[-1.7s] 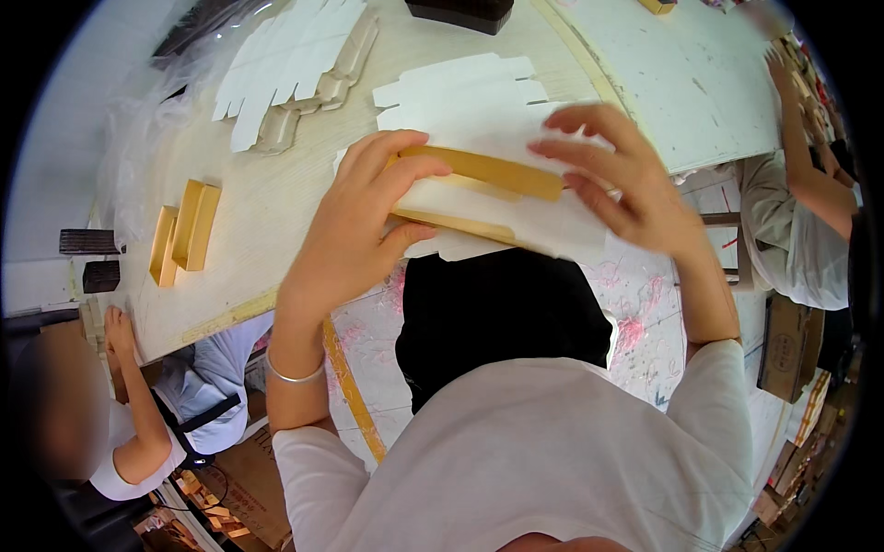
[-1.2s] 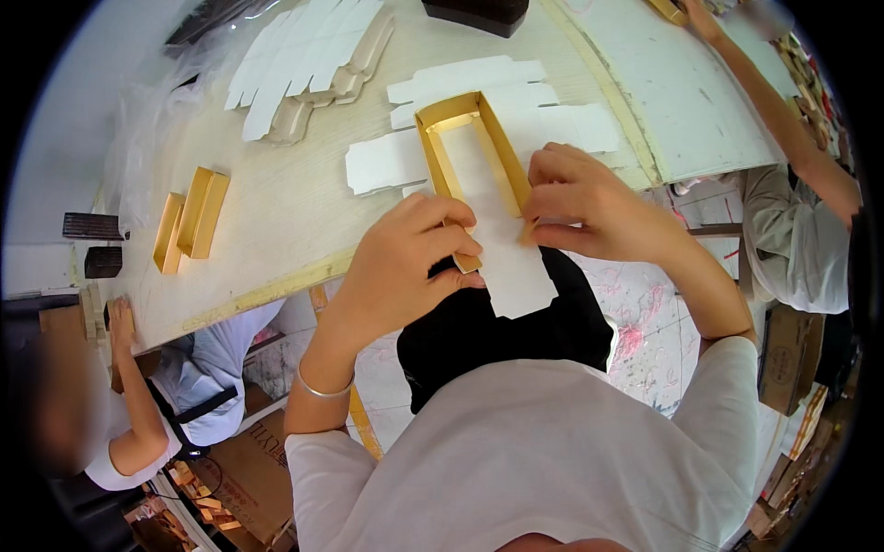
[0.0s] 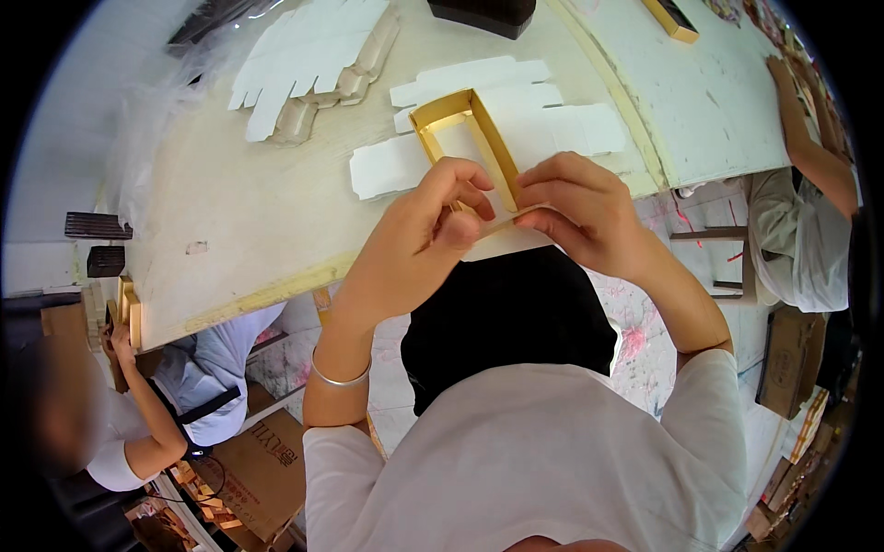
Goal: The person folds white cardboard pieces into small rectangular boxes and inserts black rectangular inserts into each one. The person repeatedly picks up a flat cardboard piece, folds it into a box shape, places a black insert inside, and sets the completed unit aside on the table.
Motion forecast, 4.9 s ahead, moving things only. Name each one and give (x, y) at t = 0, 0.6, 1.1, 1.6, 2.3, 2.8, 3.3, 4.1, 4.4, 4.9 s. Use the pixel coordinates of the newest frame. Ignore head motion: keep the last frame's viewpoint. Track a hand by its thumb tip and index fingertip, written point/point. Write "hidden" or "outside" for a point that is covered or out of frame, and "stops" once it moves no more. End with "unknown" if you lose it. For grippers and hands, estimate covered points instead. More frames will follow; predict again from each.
gold and white cardboard box: (467, 159) (465, 155) (479, 177) (498, 158) (515, 181) (503, 183) (552, 83) hidden hidden hidden
black plastic insert tray: hidden hidden hidden outside (512, 166) (503, 171) (549, 69) hidden hidden hidden
left hand: (497, 229)/(483, 196) (503, 235)/(482, 222) (443, 225)/(450, 118) (472, 212)/(449, 130) (477, 226)/(472, 134) (473, 227)/(463, 132) (391, 367)/(378, 194) (492, 354)/(490, 260) (494, 242)/(470, 213) (488, 198)/(469, 179)
right hand: (521, 229)/(522, 202) (515, 225)/(508, 216) (575, 124)/(530, 100) outside (576, 141)/(553, 107) (582, 189)/(558, 150) (635, 104)/(613, 48) (571, 231)/(553, 195) (578, 202)/(567, 185) (557, 206)/(544, 181)

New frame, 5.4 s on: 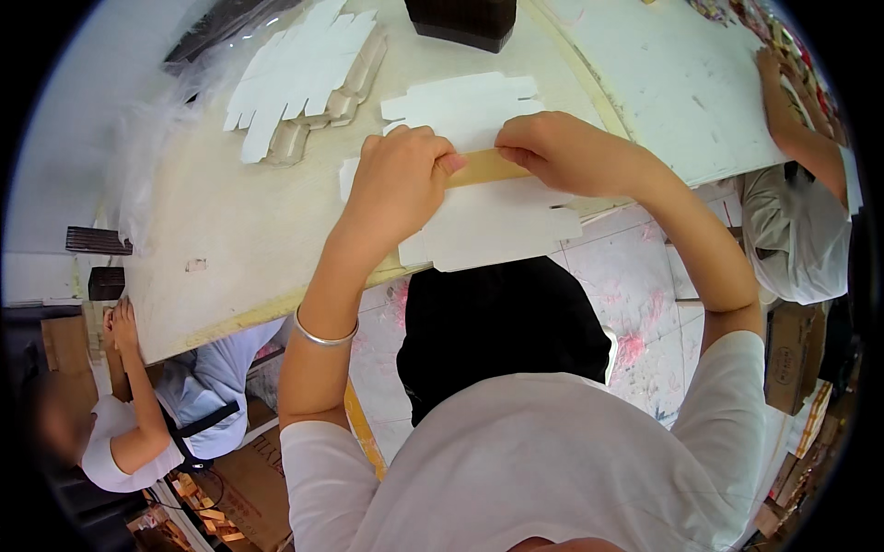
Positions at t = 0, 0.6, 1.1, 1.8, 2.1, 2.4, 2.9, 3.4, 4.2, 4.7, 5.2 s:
gold and white cardboard box: (472, 145) (468, 232) (480, 232) (466, 229) (481, 230) (493, 228) (476, 211) (469, 211) (467, 205) (471, 200) (484, 203)
left hand: (456, 164)/(443, 161) (436, 201)/(437, 147) (471, 202)/(496, 172) (426, 228)/(463, 181) (447, 257)/(477, 226) (459, 318)/(475, 278) (494, 285)/(485, 274) (495, 283)/(489, 275) (492, 276)/(479, 264) (471, 274)/(466, 266) (439, 262)/(473, 223)
right hand: (519, 160)/(512, 158) (548, 298)/(543, 256) (522, 266)/(508, 251) (503, 251)/(499, 252) (530, 276)/(509, 260) (519, 291)/(530, 266) (513, 277)/(505, 248) (552, 296)/(511, 272) (507, 278)/(505, 262) (514, 286)/(503, 272) (549, 252)/(549, 237)

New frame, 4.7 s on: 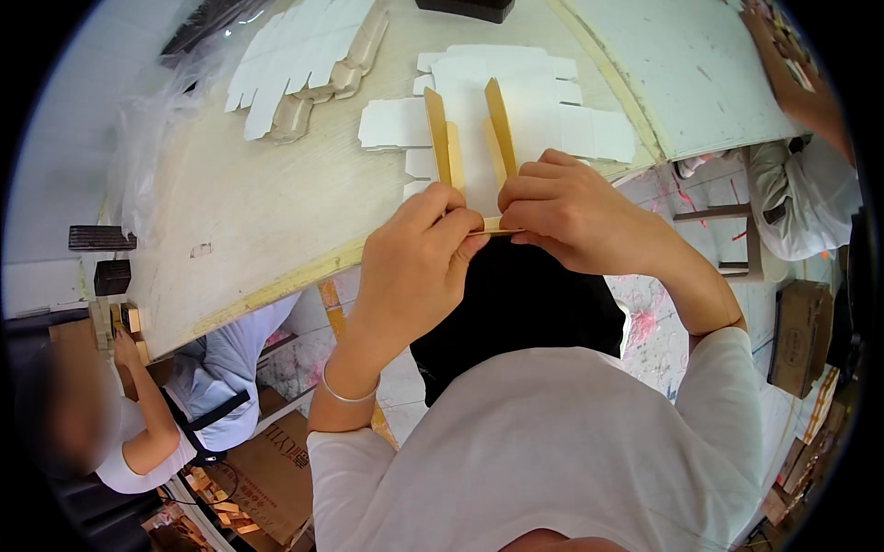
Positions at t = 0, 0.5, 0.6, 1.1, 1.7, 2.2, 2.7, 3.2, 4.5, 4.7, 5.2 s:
gold and white cardboard box: (474, 163) (490, 161) (471, 173) (475, 170) (447, 173) (442, 166) (442, 165) (447, 173) (461, 143) (471, 148) (508, 159)
black plastic insert tray: hidden hidden hidden hidden hidden hidden hidden hidden outside (539, 97) (506, 144)
left hand: (478, 235)/(473, 227) (444, 222)/(476, 179) (487, 249)/(496, 214) (485, 255)/(476, 233) (482, 244)/(475, 235) (469, 224)/(435, 176) (487, 250)/(468, 229) (424, 127)/(420, 115) (410, 196)/(399, 72) (442, 188)/(433, 98) (483, 203)/(468, 123)
right hand: (523, 248)/(510, 233) (556, 210)/(555, 193) (545, 246)/(519, 221) (547, 232)/(543, 211) (556, 260)/(515, 239) (495, 227)/(494, 202) (513, 228)/(500, 227) (504, 234)/(503, 233) outside (567, 42)/(549, 64) (572, 125)/(534, 83)

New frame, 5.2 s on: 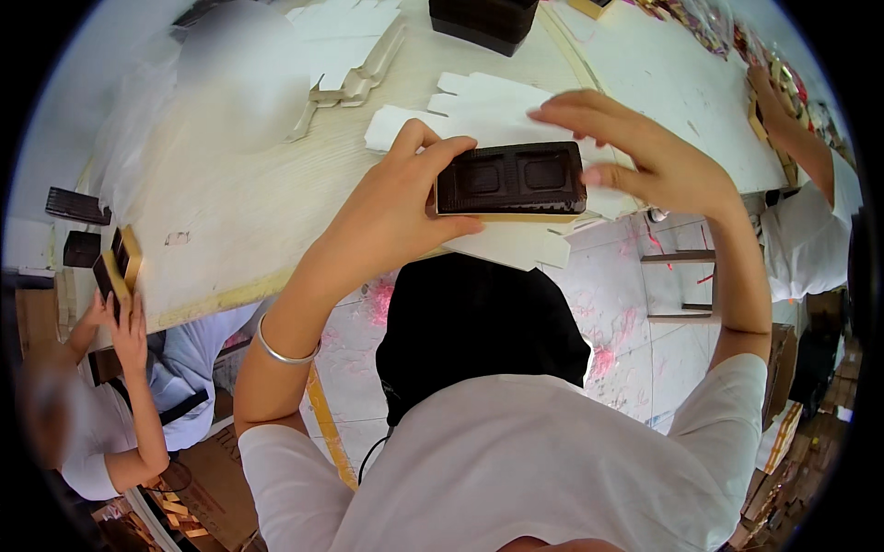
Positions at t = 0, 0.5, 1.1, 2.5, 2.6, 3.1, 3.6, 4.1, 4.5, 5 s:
gold and white cardboard box: (490, 163) (490, 163) (490, 163) (502, 156) (505, 154) (507, 146) (511, 133) (509, 233) (487, 224) (476, 206)
left hand: (478, 232)/(475, 151) (472, 232)/(466, 151) (462, 274)/(464, 182) (488, 201)/(478, 176) (484, 219)/(477, 192) (482, 196)/(471, 184) (503, 177)/(457, 129) (485, 176)/(490, 143) (483, 190)/(504, 163) (475, 188)/(500, 161)
right hand: (577, 170)/(548, 124) (570, 237)/(537, 175) (681, 4)/outside (551, 214)/(536, 191) (549, 212)/(540, 191) (531, 205)/(534, 188) (541, 152)/(551, 159) (561, 306)/(564, 273) (517, 243)/(512, 223) (488, 230)/(496, 230)

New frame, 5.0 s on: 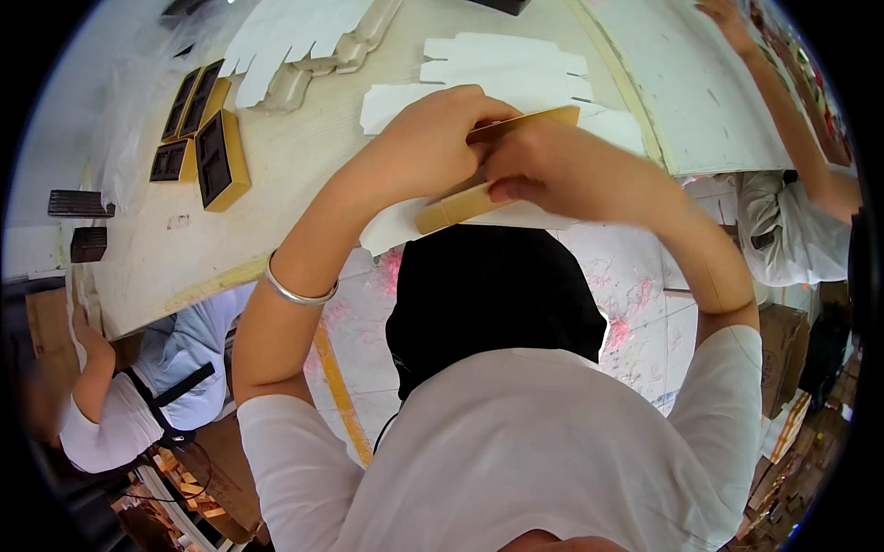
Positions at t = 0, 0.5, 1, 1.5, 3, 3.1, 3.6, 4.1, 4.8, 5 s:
gold and white cardboard box: (483, 172) (490, 186) (501, 173) (494, 157) (502, 146) (516, 152) (495, 156) (489, 155) (482, 162) (472, 149)
left hand: (483, 154)/(510, 125) (443, 202)/(484, 159) (495, 258)/(493, 227) (512, 222)/(502, 215) (500, 222)/(491, 214) (489, 228)/(485, 220) (501, 235)/(501, 189) (496, 240)/(487, 219) (502, 242)/(485, 227) (495, 221)/(474, 178)
right hand: (498, 198)/(507, 198) (532, 251)/(521, 228) (529, 249)/(543, 240) (563, 251)/(526, 199) (537, 235)/(529, 220) (555, 227)/(544, 205) (577, 203)/(551, 171) (551, 230)/(551, 211) (539, 257)/(541, 239) (514, 210)/(525, 171)

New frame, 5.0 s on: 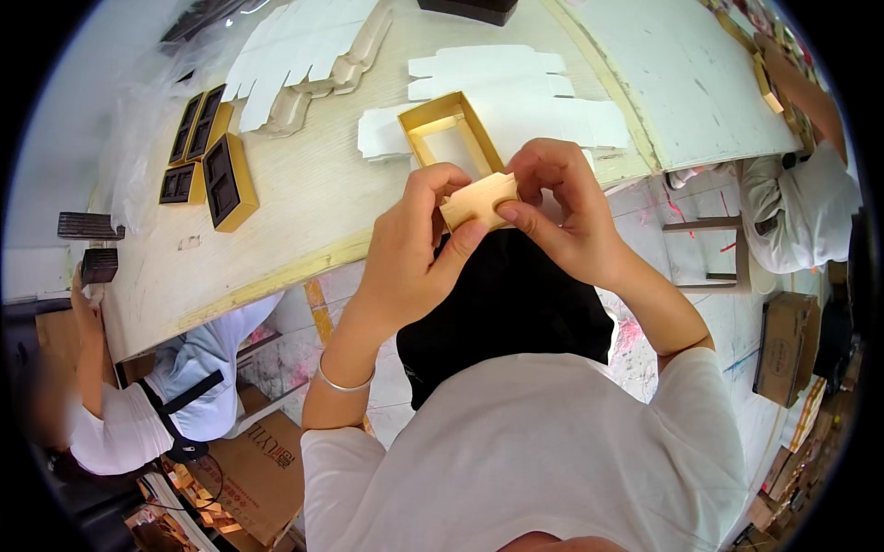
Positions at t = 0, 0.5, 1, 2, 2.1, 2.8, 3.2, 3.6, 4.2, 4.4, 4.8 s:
gold and white cardboard box: (457, 156) (454, 158) (455, 151) (480, 150) (480, 149) (503, 138) (483, 135) (481, 157) outside outside outside
black plastic insert tray: hidden hidden hidden (551, 94) (557, 120) (501, 124) (480, 125) (475, 154) outside outside outside
gold box with black insert: (229, 182) (229, 182) (229, 182) (229, 182) (229, 182) (229, 182) (229, 182) (229, 182) (229, 182) (233, 184) (248, 180)
left hand: (484, 223)/(462, 184) (489, 234)/(465, 216) (501, 250)/(464, 232) (461, 200)/(434, 111) (463, 199)/(438, 108) (457, 209)/(458, 131) (459, 214)/(463, 135) (484, 211)/(490, 151) (299, 185)/(231, 152) (270, 220)/(221, 199) (212, 172)/(174, 154)
right hand: (503, 212)/(509, 173) (502, 230)/(483, 202) (503, 230)/(492, 223) (589, 41)/(592, 62) (588, 71)/(595, 93) (589, 139)/(544, 115) (563, 226)/(527, 144) (573, 202)/(535, 157) (616, 15)/outside outside (383, 135)/(333, 89)

